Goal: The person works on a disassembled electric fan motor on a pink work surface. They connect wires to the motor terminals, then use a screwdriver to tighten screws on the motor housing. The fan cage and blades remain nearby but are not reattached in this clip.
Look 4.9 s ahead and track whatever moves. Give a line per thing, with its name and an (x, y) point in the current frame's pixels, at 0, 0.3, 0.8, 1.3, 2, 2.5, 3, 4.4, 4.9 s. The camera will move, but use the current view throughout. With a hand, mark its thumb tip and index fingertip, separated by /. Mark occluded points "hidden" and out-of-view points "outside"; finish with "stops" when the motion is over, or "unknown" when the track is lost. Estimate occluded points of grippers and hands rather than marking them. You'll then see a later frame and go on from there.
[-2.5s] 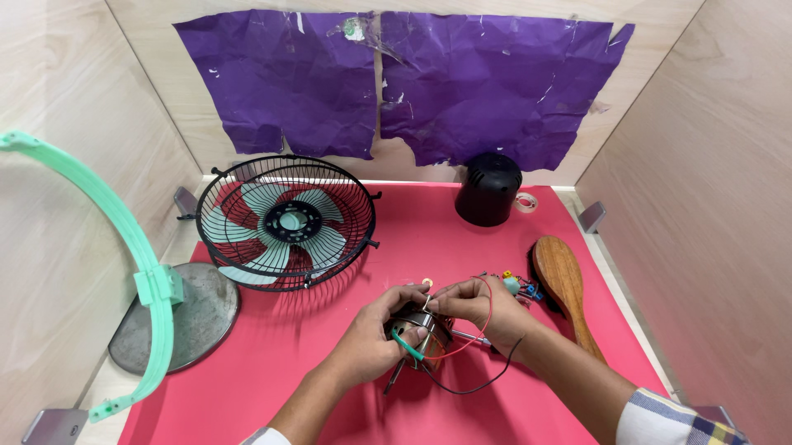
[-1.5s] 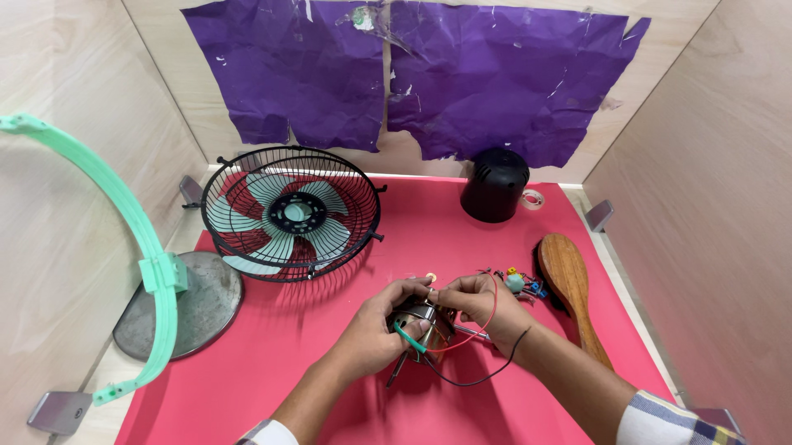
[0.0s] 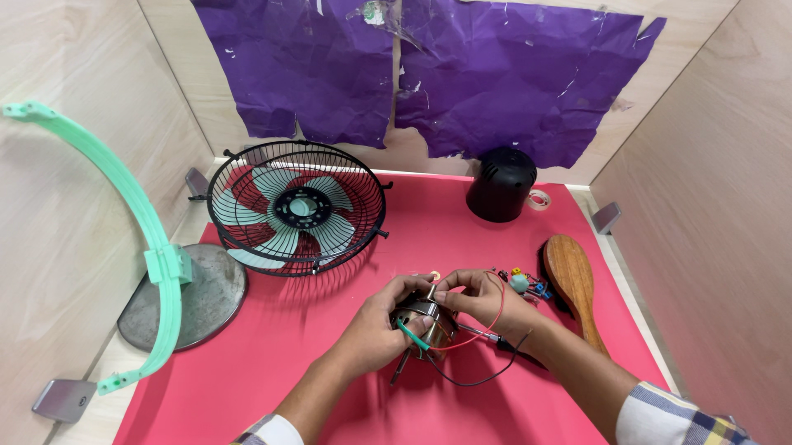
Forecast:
metal fan motor with wires: (424, 325) (425, 326) (424, 325) (425, 327) (428, 325) (423, 318) (425, 317) (403, 297) (405, 297)
black-handled screwdriver: (499, 341) (499, 341) (499, 341) (499, 341) (499, 341) (499, 341) (499, 341) (515, 318) (482, 328)
left hand: (427, 323)/(429, 286) (428, 325)/(431, 302) (424, 319)/(429, 303) (423, 315)/(438, 297) (425, 325)/(430, 281) (431, 318)/(416, 295) (430, 320)/(418, 286) (403, 282)/(380, 277) (398, 292)/(384, 275)
right hand: (440, 299)/(437, 299) (439, 299)/(440, 299) (441, 297)/(435, 295) (442, 307)/(441, 301) (441, 297)/(436, 291) (441, 299)/(423, 288) (446, 307)/(432, 293) (535, 346)/(536, 325) (500, 351)/(496, 323)

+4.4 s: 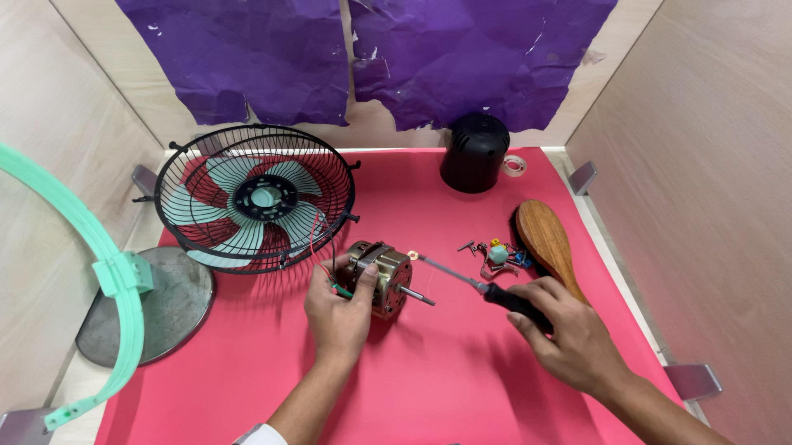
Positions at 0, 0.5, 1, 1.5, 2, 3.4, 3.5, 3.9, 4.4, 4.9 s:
black-handled screwdriver: (489, 292) (456, 306) (453, 307) (454, 298) (454, 300) (456, 292) (457, 287) (457, 294) stops
right hand: (514, 316)/(514, 293) (479, 325)/(473, 296) (475, 326)/(470, 309) (477, 320)/(470, 293) (476, 324)/(470, 293) (479, 318)/(471, 292) (488, 315)/(477, 285) (474, 322)/(482, 295) (477, 323)/(477, 295) (479, 327)/(481, 307)

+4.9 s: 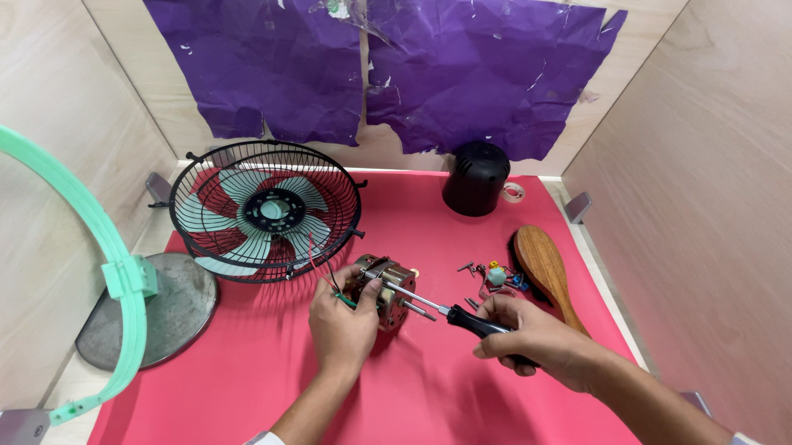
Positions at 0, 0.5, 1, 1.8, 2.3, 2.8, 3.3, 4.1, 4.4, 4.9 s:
right hand: (479, 346)/(480, 327) (482, 324)/(482, 319) (489, 313)/(488, 325) (486, 327)/(493, 319) (485, 329)/(485, 313) (483, 332)/(481, 313) (478, 335)/(478, 314) (482, 305)/(482, 323) (480, 321)/(486, 322) (479, 319)/(479, 320)

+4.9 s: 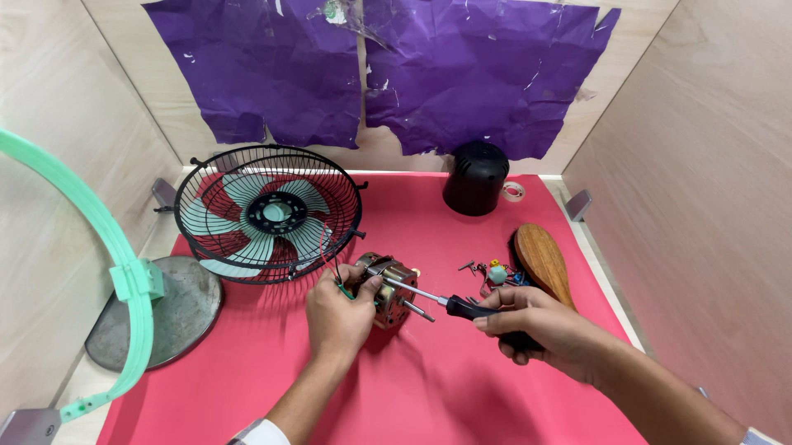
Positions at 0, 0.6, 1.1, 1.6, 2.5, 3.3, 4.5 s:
right hand: (479, 317)/(479, 318) (481, 301)/(482, 326) (477, 309)/(479, 329) (475, 311)/(476, 332) (475, 334)/(476, 333) (491, 354)/(460, 314) (481, 329)/(478, 318)

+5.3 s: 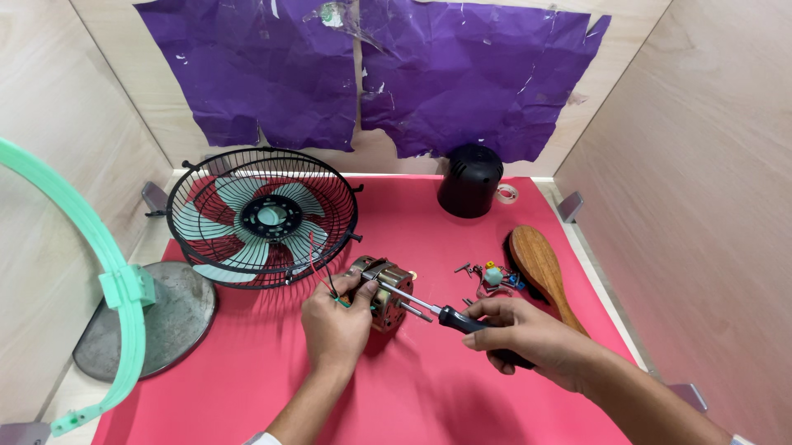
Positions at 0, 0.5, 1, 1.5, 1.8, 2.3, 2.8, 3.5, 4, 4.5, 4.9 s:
right hand: (464, 335)/(459, 328) (467, 326)/(471, 330) (467, 325)/(471, 331) (472, 320)/(475, 328) (468, 330)/(473, 324) (468, 335)/(471, 328) (469, 329)/(474, 331) (474, 316)/(474, 329) (475, 321)/(474, 327) (476, 319)/(478, 327) (481, 307)/(483, 327)

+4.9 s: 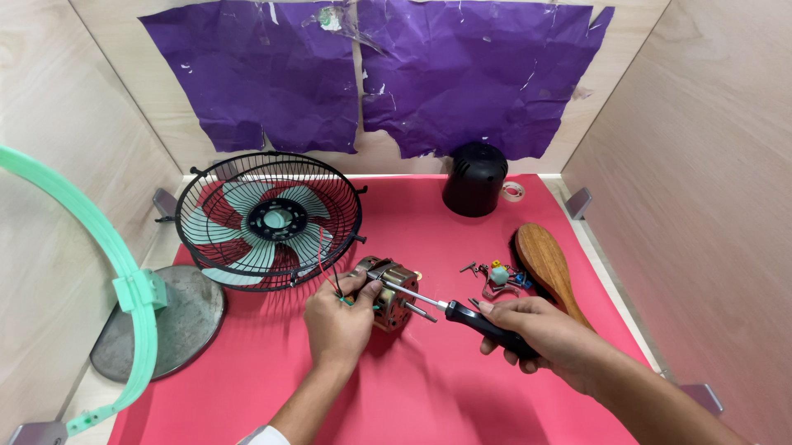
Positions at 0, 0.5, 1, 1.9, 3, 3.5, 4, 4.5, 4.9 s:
right hand: (484, 306)/(487, 326) (480, 311)/(484, 324) (477, 309)/(482, 320) (471, 315)/(473, 329) (477, 324)/(476, 331) (478, 327)/(471, 327) (476, 330)/(468, 328) (476, 324)/(474, 319) (481, 331)/(479, 316)

